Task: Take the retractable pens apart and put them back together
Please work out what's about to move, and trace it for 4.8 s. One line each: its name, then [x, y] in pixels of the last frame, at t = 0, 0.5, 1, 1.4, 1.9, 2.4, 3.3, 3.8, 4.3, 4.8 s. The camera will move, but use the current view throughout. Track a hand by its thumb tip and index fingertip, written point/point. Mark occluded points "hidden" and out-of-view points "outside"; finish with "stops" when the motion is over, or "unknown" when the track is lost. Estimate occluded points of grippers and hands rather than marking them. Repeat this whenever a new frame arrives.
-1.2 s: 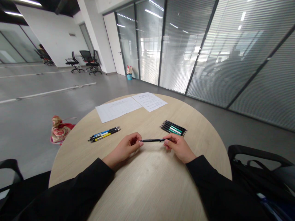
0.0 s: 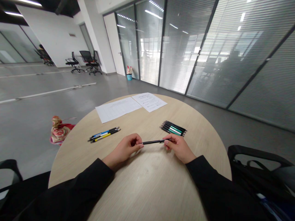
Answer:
black retractable pen: [153, 142] [153, 142] [153, 142] [148, 142] [148, 141] [148, 140] [147, 141] [147, 141] [145, 139] [146, 143]
left hand: [145, 145]/[140, 146] [145, 143]/[138, 153] [144, 141]/[138, 148] [139, 134]/[136, 139] [151, 145]/[150, 149] [151, 146]/[150, 150] [151, 145]/[149, 150] [151, 145]/[149, 150] [149, 143]/[147, 147] [149, 142]/[145, 148]
right hand: [164, 141]/[163, 141] [163, 141]/[163, 140] [162, 143]/[163, 143] [159, 153]/[155, 149] [150, 160]/[148, 162] [150, 160]/[149, 163] [151, 162]/[148, 163] [151, 161]/[149, 164] [152, 160]/[149, 162] [154, 153]/[154, 151]

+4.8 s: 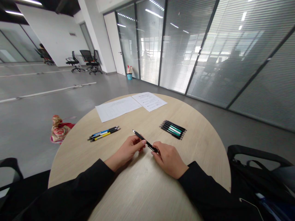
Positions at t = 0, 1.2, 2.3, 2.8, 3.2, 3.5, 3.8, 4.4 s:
black retractable pen: [146, 142] [167, 135] stops
yellow and black retractable pen: [105, 134] [105, 134] [105, 134] [103, 135] [101, 141] [98, 147] hidden hidden
left hand: [148, 141]/[144, 147] [146, 140]/[144, 142] [145, 142]/[144, 144] [130, 137]/[128, 134] [129, 135]/[127, 133] [124, 134]/[124, 133] [120, 135]/[122, 136] [137, 136]/[140, 136]
right hand: [153, 152]/[153, 150] [177, 141]/[178, 140] [172, 141]/[171, 142] [167, 146]/[166, 148] [166, 146]/[165, 148] [166, 146]/[165, 148] [166, 146]/[165, 149] [164, 147]/[163, 149]

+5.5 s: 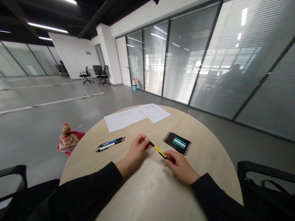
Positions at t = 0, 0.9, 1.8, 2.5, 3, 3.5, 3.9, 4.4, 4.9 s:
yellow and black retractable pen: [157, 150] [151, 153] stops
left hand: [151, 139]/[148, 141] [141, 156]/[138, 155] stops
right hand: [166, 162]/[162, 159] [165, 155]/[160, 152] [166, 152]/[165, 153] [167, 152]/[165, 153] [167, 153]/[166, 154] [167, 153]/[166, 156] [167, 152]/[167, 157] stops

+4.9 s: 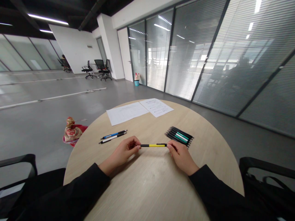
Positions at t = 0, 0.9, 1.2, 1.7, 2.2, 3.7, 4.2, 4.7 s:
right hand: [168, 145]/[169, 151] [168, 147]/[167, 147] [167, 146]/[166, 146] [168, 146]/[167, 146] [168, 146]/[167, 147] [169, 144]/[171, 151] stops

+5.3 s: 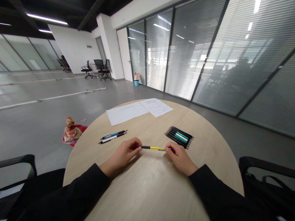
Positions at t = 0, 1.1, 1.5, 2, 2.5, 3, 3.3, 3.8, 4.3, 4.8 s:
left hand: [141, 149]/[140, 149] [142, 148]/[141, 151] [143, 147]/[142, 147] [142, 146]/[138, 155] [143, 148]/[141, 149] [143, 147]/[142, 145] [143, 147]/[141, 149] [142, 146]/[143, 143] [143, 146]/[142, 148] [142, 144]/[140, 151]

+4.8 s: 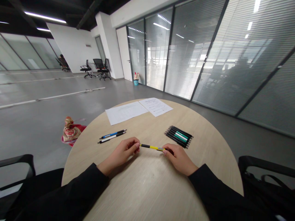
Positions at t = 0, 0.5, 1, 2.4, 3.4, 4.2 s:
left hand: [141, 144]/[139, 150] [141, 146]/[139, 146] [140, 146]/[141, 147] [136, 150]/[140, 149] [138, 142]/[137, 146] [137, 140]/[134, 146]

